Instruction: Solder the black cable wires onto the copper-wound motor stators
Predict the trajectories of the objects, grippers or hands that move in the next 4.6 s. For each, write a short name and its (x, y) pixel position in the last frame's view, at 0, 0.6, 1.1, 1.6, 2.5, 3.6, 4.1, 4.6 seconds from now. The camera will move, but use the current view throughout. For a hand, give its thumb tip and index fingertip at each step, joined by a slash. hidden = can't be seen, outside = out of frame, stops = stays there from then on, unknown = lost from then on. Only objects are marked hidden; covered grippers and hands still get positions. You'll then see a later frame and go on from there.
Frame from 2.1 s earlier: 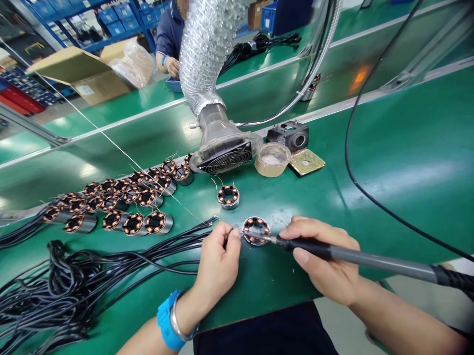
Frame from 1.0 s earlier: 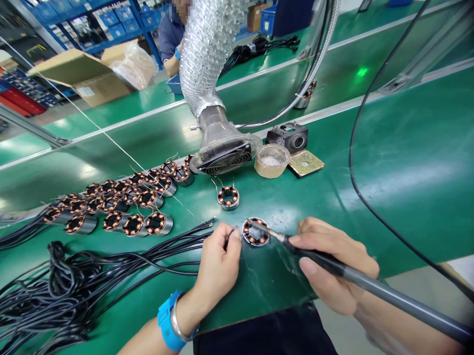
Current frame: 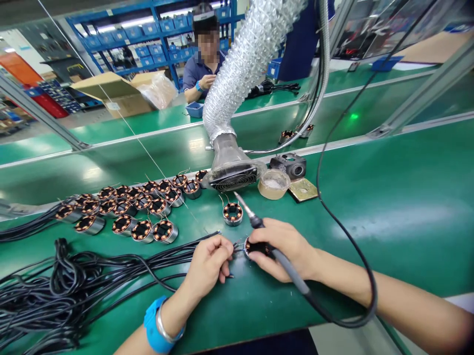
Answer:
soldering iron: (280, 257) (277, 259) (273, 258) (264, 263) (288, 253) hidden hidden (286, 253)
copper-wound motor stator: (254, 248) (250, 248) (250, 252) (244, 263) (270, 297) stops
copper-wound motor stator: (233, 213) (233, 213) (233, 213) (233, 213) (264, 245) stops
black cable: (167, 287) (163, 288) (162, 289) (176, 287) (208, 340) stops
black cable: hidden hidden hidden hidden (207, 275) hidden (206, 281) (199, 221)
left hand: (234, 243)/(231, 256) (241, 247)/(244, 257) (236, 248)/(242, 256) (246, 273)/(251, 262) (242, 232)/(243, 237) (255, 259)/(253, 265) (197, 284)/(199, 285) (177, 233)/(178, 241)
right hand: (257, 247)/(252, 243) (250, 249)/(247, 245) (249, 245)/(240, 242) (251, 246)/(240, 244) (263, 260)/(263, 233) unknown

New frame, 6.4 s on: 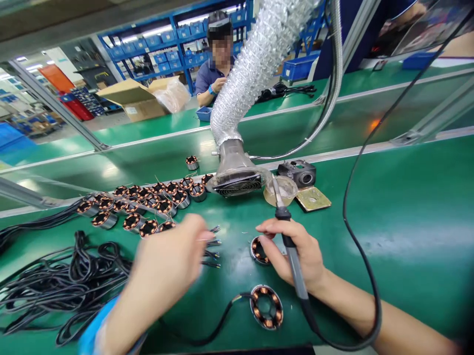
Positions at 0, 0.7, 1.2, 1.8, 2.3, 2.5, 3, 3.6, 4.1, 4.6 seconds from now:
soldering iron: (293, 258) (272, 257) (264, 261) (325, 250) (321, 248) (319, 251) (306, 276) (311, 274) (311, 276) (281, 261)
copper-wound motor stator: (261, 250) (254, 249) (250, 247) (258, 245) (258, 245) (258, 245) (258, 245) (258, 245) (258, 245) (255, 247)
black cable: (204, 240) (171, 243) (172, 243) stops
left hand: (207, 231)/(201, 239) (239, 245)/(236, 253) (241, 240)/(236, 250) (238, 231)/(238, 239) (239, 231)/(236, 241) (239, 231)/(236, 242) (240, 233)/(238, 241) (239, 232)/(237, 243) (240, 232)/(237, 242) (240, 235)/(235, 248)
right hand: (266, 241)/(268, 231) (254, 237)/(246, 237) (249, 242)/(237, 239) (285, 238)/(275, 232) (281, 238)/(274, 232) (277, 240)/(269, 234) (274, 260)/(259, 246) (277, 255)/(263, 243) (277, 255)/(263, 242) (256, 238)/(244, 234)

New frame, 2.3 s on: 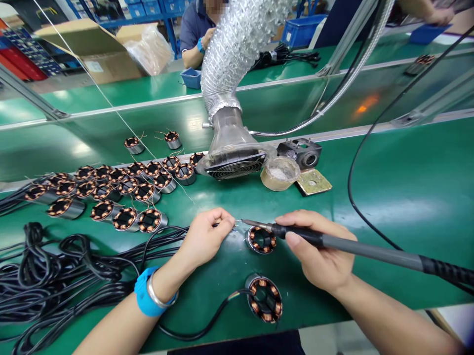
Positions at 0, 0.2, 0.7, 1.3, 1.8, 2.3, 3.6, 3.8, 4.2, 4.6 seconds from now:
soldering iron: (344, 246) (340, 249) (326, 282) (336, 282) (334, 282) (288, 258) (308, 265) (351, 264) (361, 249) (361, 267)
left hand: (235, 219)/(230, 229) (235, 219)/(230, 230) (235, 221)/(233, 230) (234, 220)/(231, 231) (235, 221)/(231, 231) (236, 224)/(230, 238) (238, 224)/(232, 239) stops
right hand: (289, 231)/(281, 225) (284, 233)/(275, 227) (280, 257)/(265, 244) (284, 252)/(272, 240) (284, 252)/(271, 238) (256, 229)/(244, 226) (274, 233)/(261, 225) (293, 238)/(281, 219) (301, 240)/(291, 234) (300, 252)/(287, 247)

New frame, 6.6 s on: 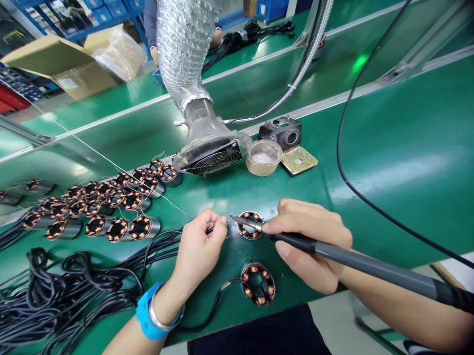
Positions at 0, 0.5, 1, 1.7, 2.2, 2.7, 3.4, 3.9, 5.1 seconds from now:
soldering iron: (338, 254) (332, 254) (338, 253) (340, 253) (292, 245) (273, 260) (265, 252) (267, 243) (315, 269)
copper-wound motor stator: (250, 225) (250, 225) (250, 225) (250, 225) (249, 226) (243, 231) (243, 232) (248, 226) (252, 228)
black cable: (153, 240) (153, 239) (153, 239) (154, 239) (152, 240) (148, 241) (149, 250) (153, 248) (153, 249)
left hand: (224, 217)/(219, 234) (225, 218)/(219, 234) (224, 218)/(219, 234) (224, 216)/(218, 234) (225, 220)/(220, 239) (225, 227)/(221, 240) (227, 225)/(217, 239) (226, 223)/(218, 237) (230, 224)/(222, 240)
right hand: (281, 242)/(266, 237) (276, 241)/(261, 239) (281, 241)/(266, 236) (281, 238)/(265, 229) (252, 218)/(241, 214) (242, 235)/(229, 236) (236, 235)/(228, 225) (240, 229)/(231, 214) (268, 236)/(257, 215)

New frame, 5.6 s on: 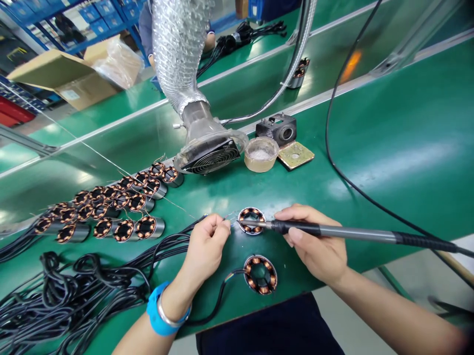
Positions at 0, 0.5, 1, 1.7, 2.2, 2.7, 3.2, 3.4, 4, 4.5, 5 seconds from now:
soldering iron: (337, 232) (337, 240) (343, 261) (343, 260) (344, 261) (347, 260) (353, 221) (314, 191) (260, 237) (271, 236) (267, 232)
copper-wound motor stator: (251, 221) (251, 221) (251, 221) (251, 221) (251, 221) (251, 221) (251, 221) (251, 221) (241, 224) stops
left hand: (230, 220)/(223, 237) (229, 221)/(223, 237) (228, 222)/(221, 238) (229, 220)/(223, 237) (228, 220)/(223, 236) (229, 220)/(222, 235) (229, 221)/(222, 236) (229, 221)/(222, 237) (228, 220)/(223, 236) (230, 229)/(231, 237) (235, 228)/(245, 233)
right hand: (291, 227)/(279, 216) (286, 237)/(276, 227) (292, 248)/(277, 235) (291, 250)/(275, 236) (292, 251)/(278, 236) (294, 249)/(279, 234) (299, 204)/(293, 184) (287, 178)/(282, 160) (243, 221)/(228, 224) (247, 224)/(236, 223) (245, 226)/(232, 218)

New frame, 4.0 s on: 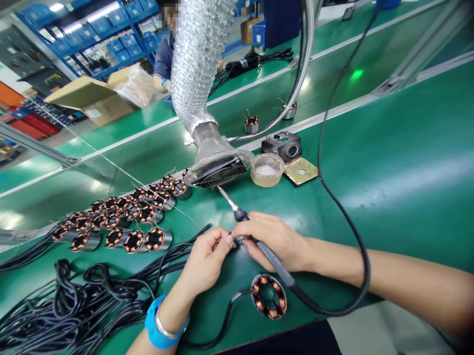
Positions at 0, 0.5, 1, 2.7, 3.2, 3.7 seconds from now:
soldering iron: (268, 254) (279, 254) (275, 249) hidden hidden hidden
black cable: (211, 343) (211, 343) (211, 343) outside (169, 330) (127, 314)
black cable: (164, 258) (166, 255) (165, 253) (164, 279) (160, 287) (143, 277)
left hand: (236, 235)/(231, 251) (237, 245)/(239, 252) (243, 243)/(252, 249) (129, 292)/(152, 264) outside/(75, 350) outside

